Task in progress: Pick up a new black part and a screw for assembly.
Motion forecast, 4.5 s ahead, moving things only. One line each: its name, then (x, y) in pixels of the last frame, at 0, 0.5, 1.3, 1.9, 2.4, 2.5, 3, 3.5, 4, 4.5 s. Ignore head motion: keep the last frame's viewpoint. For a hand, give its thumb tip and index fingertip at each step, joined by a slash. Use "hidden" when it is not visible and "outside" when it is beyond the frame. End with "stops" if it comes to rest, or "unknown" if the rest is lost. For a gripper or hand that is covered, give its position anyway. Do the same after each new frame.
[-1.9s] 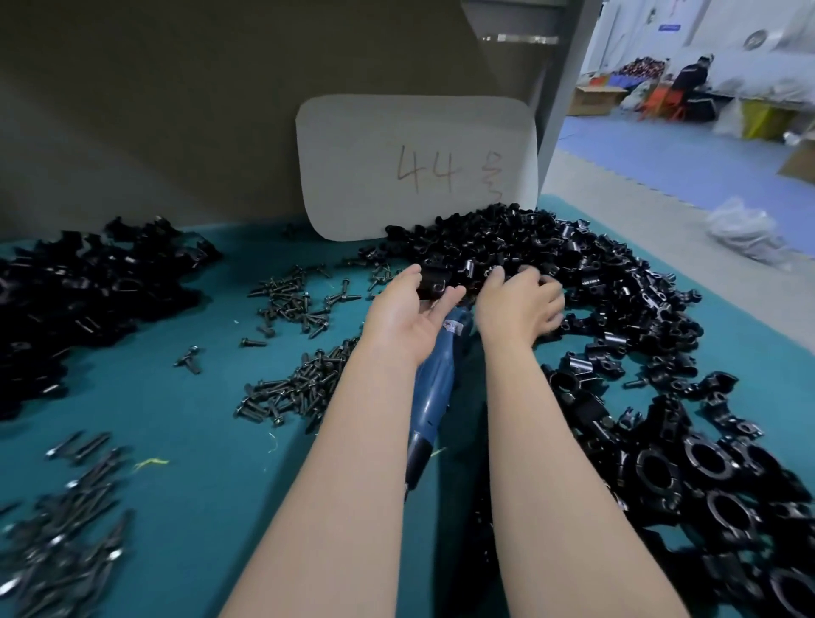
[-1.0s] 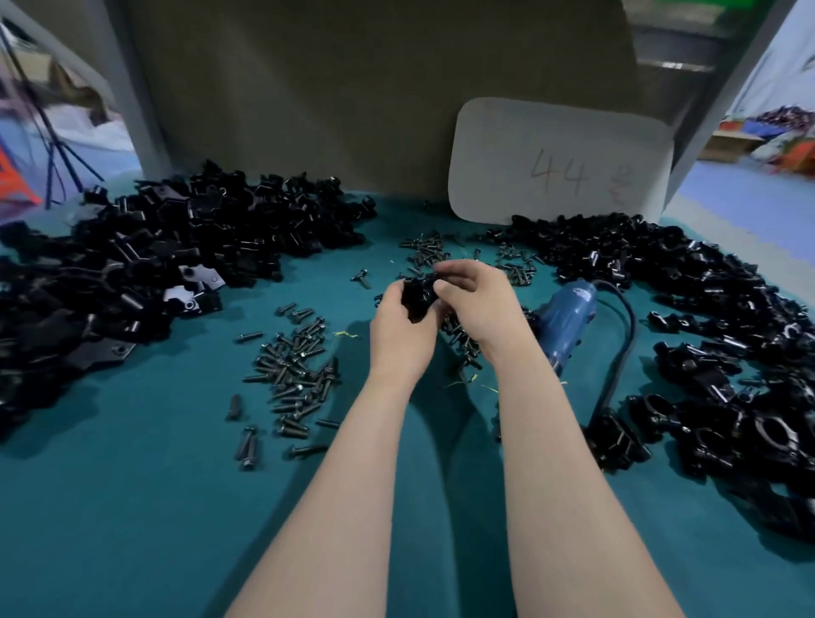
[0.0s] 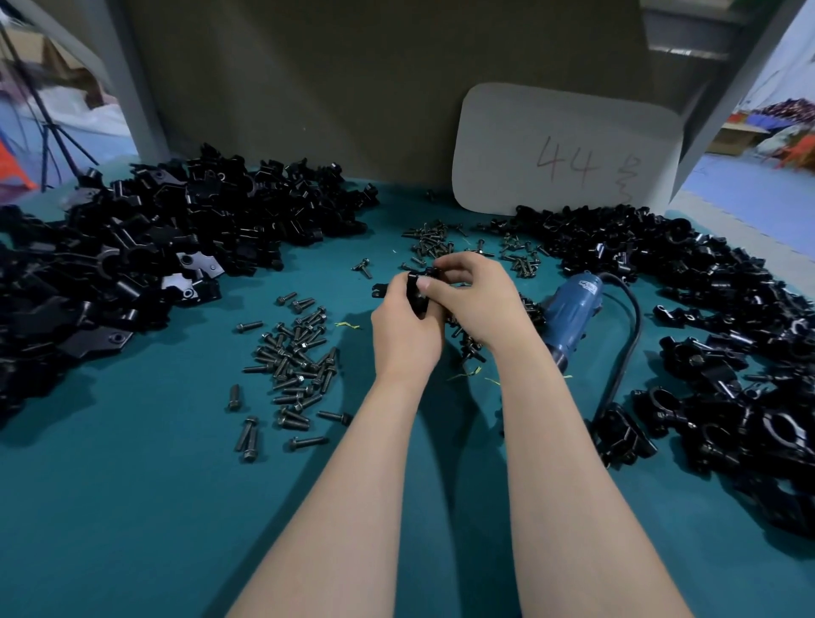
black clamp body: (407, 292) (401, 280) (405, 292) (413, 293) (406, 292) (407, 291) (410, 290) (408, 291) (389, 278) (389, 279)
black clamp cap: (429, 282) (417, 292) (419, 284) (430, 287) (421, 290) (421, 290) (425, 290) (421, 291) (408, 291) (411, 291)
metal screw: hidden hidden (455, 267) (443, 273) (427, 275) hidden hidden hidden hidden hidden
metal screw: hidden hidden hidden hidden hidden hidden hidden hidden (434, 346) (431, 285)
left hand: (431, 288)/(428, 278) (412, 275)/(417, 282) (426, 282)/(419, 284) (438, 291)/(424, 300) (432, 273)/(416, 292) (433, 275)/(419, 293) (436, 286)/(417, 297) (423, 291)/(409, 298) (407, 275)/(405, 279) (409, 274)/(408, 278)
right hand: (422, 273)/(430, 258) (468, 327)/(471, 311) (462, 269)/(465, 263) (449, 271)/(439, 265) (431, 264)/(425, 262) (431, 259)/(430, 259) (430, 255)/(438, 277) (429, 268)/(429, 279) (439, 353)/(452, 339) (440, 269)/(435, 270)

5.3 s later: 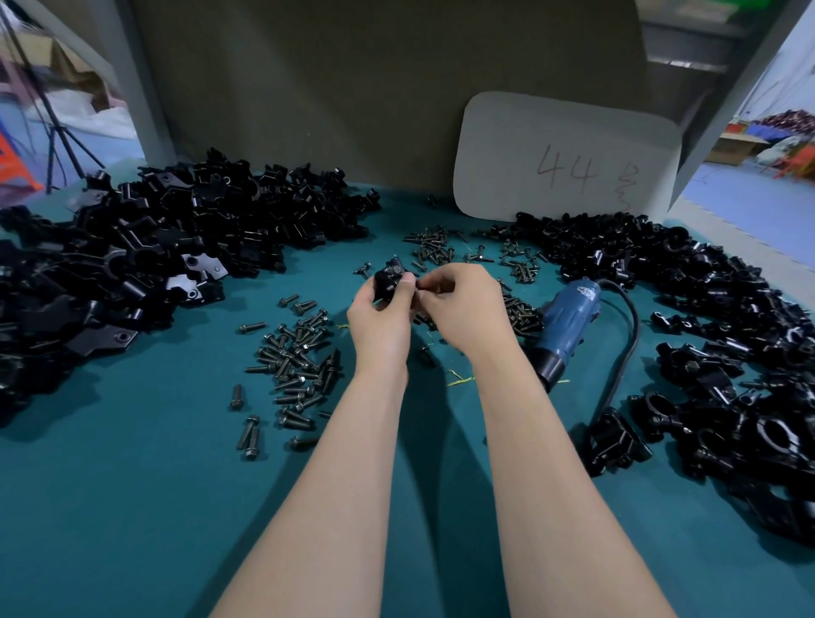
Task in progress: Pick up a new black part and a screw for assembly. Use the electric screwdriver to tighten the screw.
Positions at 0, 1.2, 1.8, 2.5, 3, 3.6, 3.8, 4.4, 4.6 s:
black clamp body: (386, 284) (396, 285) (401, 279) (376, 287) (369, 288) (379, 294) (375, 295) (394, 295) (398, 297)
black clamp cap: (399, 278) (408, 274) (420, 291) (388, 280) (380, 280) (394, 292) (389, 291) (408, 293) (412, 295)
metal screw: hidden hidden hidden hidden hidden (401, 277) (397, 279) (416, 291) (420, 289)
metal screw: (418, 287) hidden hidden (405, 303) (406, 303) (414, 304) (417, 304) (425, 305) (431, 307)
blue electric screwdriver: (563, 331) (563, 331) (555, 332) (539, 294) (540, 314) (569, 304) (569, 302) (567, 299) (574, 301)
left hand: (408, 277)/(408, 274) (415, 276)/(415, 271) (412, 269)/(425, 283) (399, 281)/(399, 278) (389, 281)/(387, 277) (399, 286)/(378, 277) (395, 282)/(378, 283) (409, 294)/(393, 283) (414, 294)/(398, 293)
right hand: (419, 285)/(415, 283) (429, 277)/(434, 320) (544, 329)/(577, 311) (543, 260)/(552, 275) (527, 273)/(540, 286) (587, 253)/(572, 271) (591, 255)/(587, 272) (604, 256)/(597, 280) (612, 261)/(604, 286)

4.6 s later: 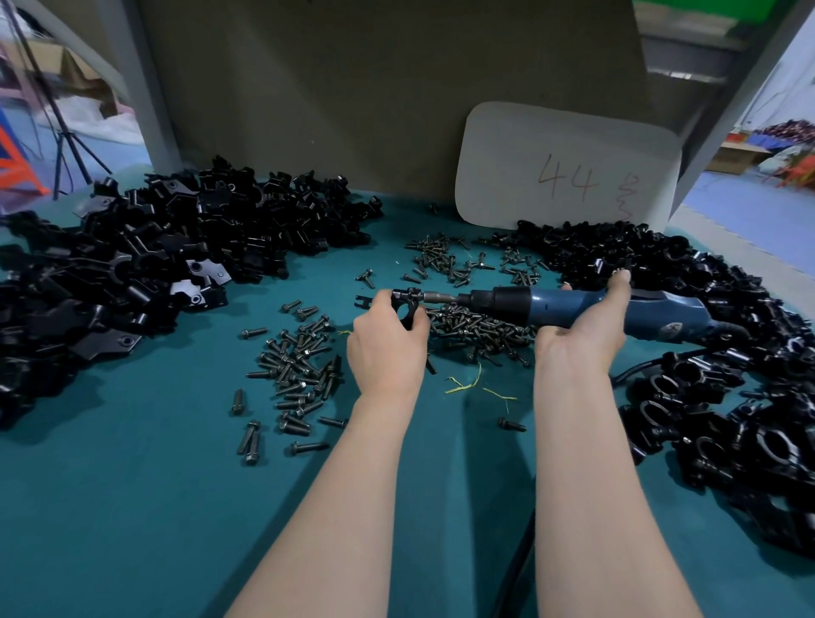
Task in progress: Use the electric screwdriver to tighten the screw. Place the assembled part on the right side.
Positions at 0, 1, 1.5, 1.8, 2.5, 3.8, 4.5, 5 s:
black clamp body: (399, 303) (391, 305) (387, 303) (386, 304) (384, 304) (383, 287) (379, 283) (370, 277)
black clamp cap: (413, 302) (405, 304) (400, 303) (397, 303) (396, 304) (402, 299) (390, 287) (383, 268)
metal screw: (420, 296) (407, 295) (401, 294) (397, 294) (394, 295) hidden hidden hidden
metal screw: (432, 313) (430, 310) (427, 309) (425, 311) (424, 310) (414, 298) (407, 293) (402, 289)
blue electric screwdriver: (573, 310) (567, 295) (560, 292) (557, 279) (556, 278) (610, 275) (587, 285) (490, 336)
left hand: (415, 301)/(399, 299) (406, 300)/(385, 307) (402, 298)/(376, 299) (400, 299)/(381, 310) (400, 298)/(380, 305) (401, 285)/(393, 288) (363, 254)/(391, 267) (389, 273)/(388, 270)
right hand: (611, 269)/(604, 295) (589, 263)/(591, 283) (581, 259)/(586, 278) (578, 242)/(587, 259) (579, 239)/(580, 248) (652, 231)/(642, 242) (628, 228)/(605, 257) (467, 310)/(523, 286)

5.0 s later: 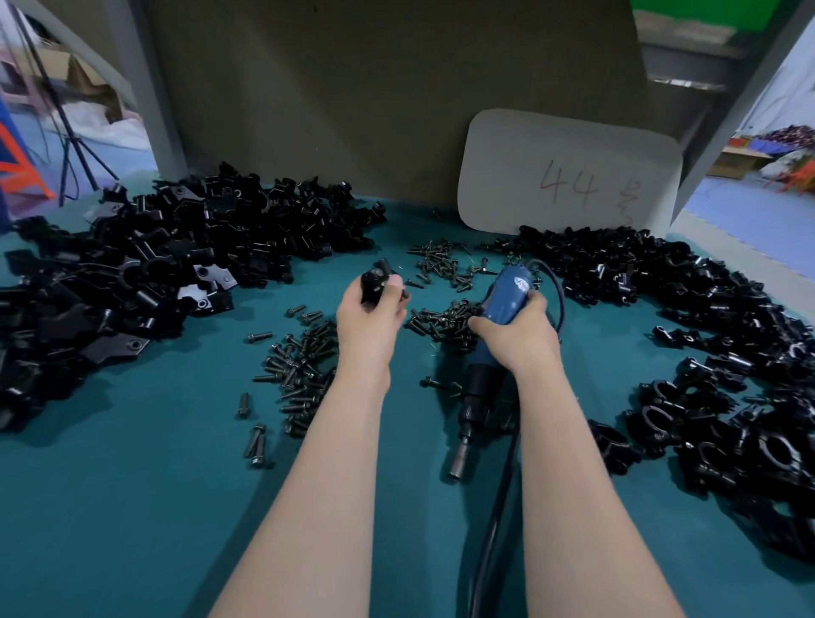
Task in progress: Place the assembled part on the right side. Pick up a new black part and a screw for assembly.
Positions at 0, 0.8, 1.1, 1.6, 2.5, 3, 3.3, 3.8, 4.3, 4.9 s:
black clamp body: (374, 283) (387, 293) (392, 291) (392, 288) (373, 295) (376, 292) (377, 292) (379, 295) (370, 297) (371, 300)
black clamp cap: (387, 274) (401, 284) (406, 282) (406, 279) (395, 304) (393, 309) (394, 310) (396, 311) (380, 289) (382, 292)
metal screw: (406, 294) (419, 305) hidden hidden (404, 303) (403, 306) (404, 307) (406, 311) stops
blue electric screwdriver: (493, 342) (490, 327) (490, 327) (490, 327) (488, 340) (537, 323) (526, 332) (526, 331) (552, 291) (563, 275)
left hand: (394, 279)/(392, 276) (412, 291)/(404, 275) (417, 287)/(403, 265) (414, 281)/(398, 263) (390, 288)/(391, 295) (393, 292)/(390, 296) (394, 293)/(391, 298) (397, 295)/(394, 299) (387, 293)/(384, 294) (394, 293)/(393, 297)
right hand: (471, 315)/(525, 291) (427, 304)/(421, 298) (432, 300)/(427, 301) (427, 291)/(424, 312) (470, 323)/(515, 300) (519, 277)/(525, 294) (500, 296)/(507, 303) (506, 274)/(512, 300) (573, 237)/(565, 254) (589, 232)/(581, 254)

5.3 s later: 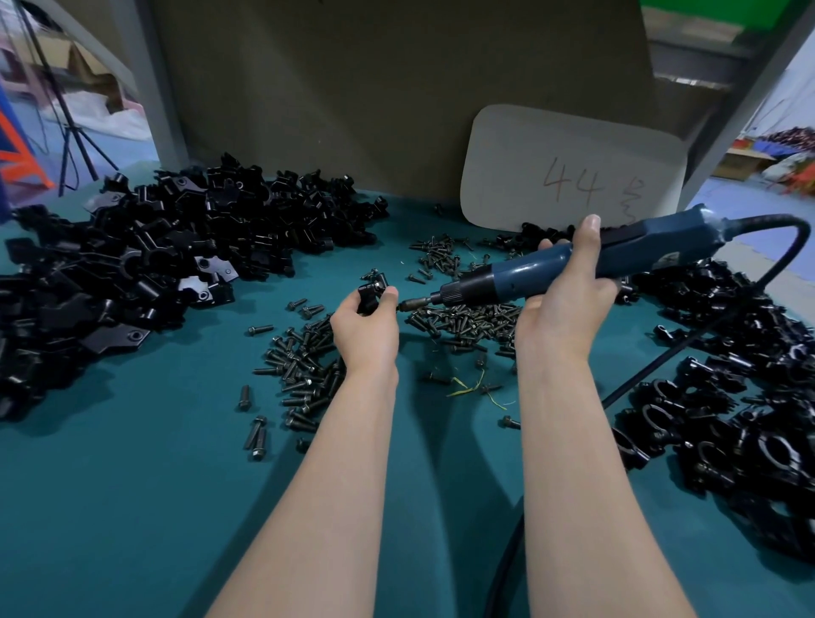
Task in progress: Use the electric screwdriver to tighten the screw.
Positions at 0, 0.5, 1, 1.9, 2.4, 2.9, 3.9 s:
black clamp body: (369, 294) (366, 293) (372, 291) (370, 292) (370, 293) (389, 299) (507, 312)
black clamp cap: (381, 285) (376, 282) (383, 280) (380, 281) (381, 281) (399, 291) (523, 308)
blue electric screwdriver: (564, 265) (562, 267) (572, 252) (566, 248) (564, 247) (586, 216) (540, 360)
left hand: (390, 285)/(390, 291) (383, 286)/(387, 292) (389, 279)/(394, 286) (384, 281)/(391, 291) (384, 282)/(393, 292) (409, 290)/(406, 297) (529, 312)/(518, 277)
right hand: (585, 225)/(586, 246) (590, 228)/(584, 248) (585, 220)/(600, 234) (561, 217)/(599, 225) (552, 216)/(589, 220) (564, 194)/(580, 177) (535, 318)/(572, 313)

